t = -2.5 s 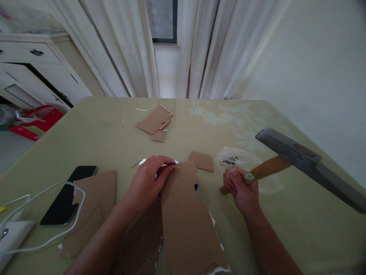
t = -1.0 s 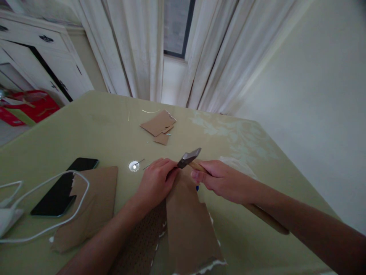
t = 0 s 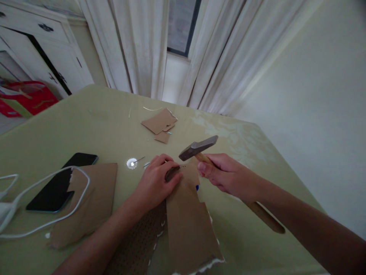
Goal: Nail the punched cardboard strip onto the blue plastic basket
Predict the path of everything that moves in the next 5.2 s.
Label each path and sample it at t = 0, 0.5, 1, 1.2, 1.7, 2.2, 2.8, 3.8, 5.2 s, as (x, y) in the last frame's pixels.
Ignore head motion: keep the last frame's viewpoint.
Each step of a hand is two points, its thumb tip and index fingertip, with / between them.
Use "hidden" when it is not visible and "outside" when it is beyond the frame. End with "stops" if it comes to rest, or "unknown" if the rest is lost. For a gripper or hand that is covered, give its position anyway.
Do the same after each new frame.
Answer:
hammer with wooden handle: (208, 162) (205, 162) (193, 175) (192, 169) (286, 140) (271, 147) (229, 139) (231, 141) hidden
long punched cardboard strip: (190, 218) (190, 218) (193, 216) (191, 215) (190, 207) (188, 207) (189, 204) (190, 208) (190, 208)
small metal nail: hidden hidden hidden hidden (149, 164) (149, 164) hidden (163, 155) (181, 161)
left hand: (178, 172)/(180, 169) (181, 176)/(178, 163) (178, 176)/(175, 162) (178, 176)/(176, 164) (176, 167)/(179, 167) (177, 168)/(177, 167) (169, 159)/(172, 160) (163, 152)/(162, 150) (181, 161)/(182, 166)
right hand: (193, 165)/(206, 178) (190, 164)/(203, 176) (183, 175)/(193, 183) (180, 173)/(189, 183) (303, 129)/(263, 154) (277, 125)/(274, 149) (220, 125)/(221, 144) (222, 126)/(223, 144) unknown

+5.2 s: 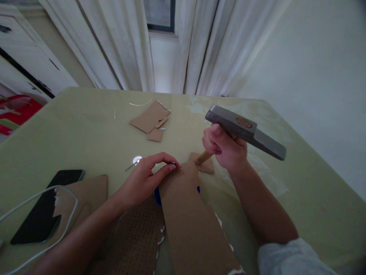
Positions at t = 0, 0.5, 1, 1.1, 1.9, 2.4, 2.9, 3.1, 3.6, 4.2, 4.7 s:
hammer with wooden handle: hidden (229, 140) (230, 139) (230, 139) (231, 137) (231, 137) (222, 148) (218, 153) (204, 162) (206, 159) (204, 167)
left hand: (175, 164)/(178, 168) (176, 165)/(178, 168) (175, 167)/(177, 169) (175, 167)/(177, 168) (175, 166)/(176, 166) (175, 167)/(177, 168) (176, 168)/(179, 169) stops

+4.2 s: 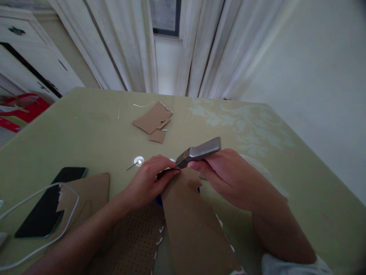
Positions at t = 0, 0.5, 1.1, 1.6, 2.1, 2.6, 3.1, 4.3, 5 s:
hammer with wooden handle: (207, 160) (204, 169) (203, 164) (198, 168) (199, 165) (194, 168) (199, 165) (248, 137) (236, 137)
long punched cardboard strip: (192, 220) (192, 220) (191, 221) (192, 222) (192, 222) (191, 222) (190, 222) (191, 221) (187, 225)
small metal nail: (133, 166) (133, 166) (133, 166) (133, 166) (133, 166) (133, 166) (133, 166) (133, 166) (148, 152)
left hand: (176, 170)/(178, 172) (176, 172)/(180, 176) (183, 186)/(181, 175) (183, 186)/(181, 176) (184, 186)/(184, 174) (183, 185)/(180, 180) (184, 185)/(184, 172) (184, 194)/(182, 171) (152, 157)/(150, 154)
right hand: (186, 164)/(191, 171) (183, 173)/(191, 174) (183, 166)/(187, 170) (180, 170)/(185, 173) (179, 169)/(184, 172) (175, 173)/(182, 176) (183, 169)/(188, 172) (255, 122)/(231, 145) (257, 124)/(229, 147)

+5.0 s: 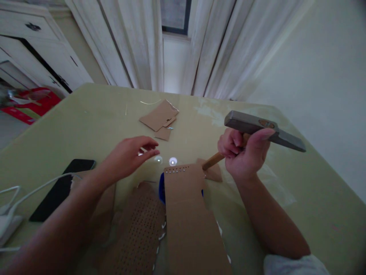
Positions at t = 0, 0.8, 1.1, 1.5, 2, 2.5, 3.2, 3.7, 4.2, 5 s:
hammer with wooden handle: (247, 137) (243, 139) (246, 138) (247, 137) (247, 137) (247, 137) (247, 137) (247, 137) (228, 149) (225, 151)
small metal nail: (154, 149) (170, 149) (191, 162) (190, 165) stops
left hand: (158, 154)/(156, 151) (168, 151)/(170, 149) (187, 161)/(187, 164) (186, 164)/(187, 168) (185, 163)/(186, 167) (185, 163)/(186, 167) (185, 163)/(187, 167) (186, 164)/(187, 168) stops
right hand: (272, 125)/(238, 148) (268, 123)/(238, 147) (273, 125)/(238, 147) (287, 128)/(237, 145) (281, 126)/(238, 145) (286, 129)/(238, 145) (285, 128)/(237, 145) (276, 123)/(238, 144) (203, 151)/(208, 163) (198, 150)/(199, 160)

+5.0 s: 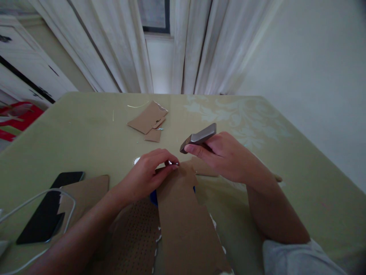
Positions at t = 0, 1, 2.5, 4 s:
hammer with wooden handle: (210, 145) (209, 149) (204, 156) (203, 158)
right hand: (184, 148)/(187, 157) (182, 153)/(189, 161) (177, 161)/(187, 168) (174, 163)/(184, 168)

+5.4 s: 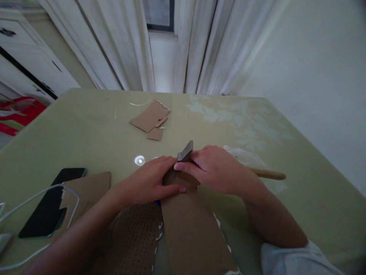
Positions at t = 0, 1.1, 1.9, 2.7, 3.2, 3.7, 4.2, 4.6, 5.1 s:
hammer with wooden handle: (201, 159) (200, 160) (207, 149) (229, 128) (230, 126) (230, 126) (229, 126) (228, 127) (228, 129)
small metal nail: hidden hidden hidden (146, 183) (150, 174) (157, 149) (166, 153) (168, 153) (182, 163)
left hand: (183, 189)/(184, 169) (184, 187)/(186, 171) (184, 186)/(182, 169) (140, 171)/(139, 171) (149, 172)/(149, 176) (159, 150)/(159, 155) (164, 153)/(168, 158) (165, 151)/(170, 157) (177, 163)/(185, 166)
right hand: (176, 164)/(185, 166) (177, 166)/(186, 168) (180, 149)/(188, 162) (260, 108)/(225, 137) (259, 106)/(224, 133) (257, 106)/(223, 134) (254, 108)/(222, 134) (254, 111)/(220, 134) (251, 113)/(219, 134)

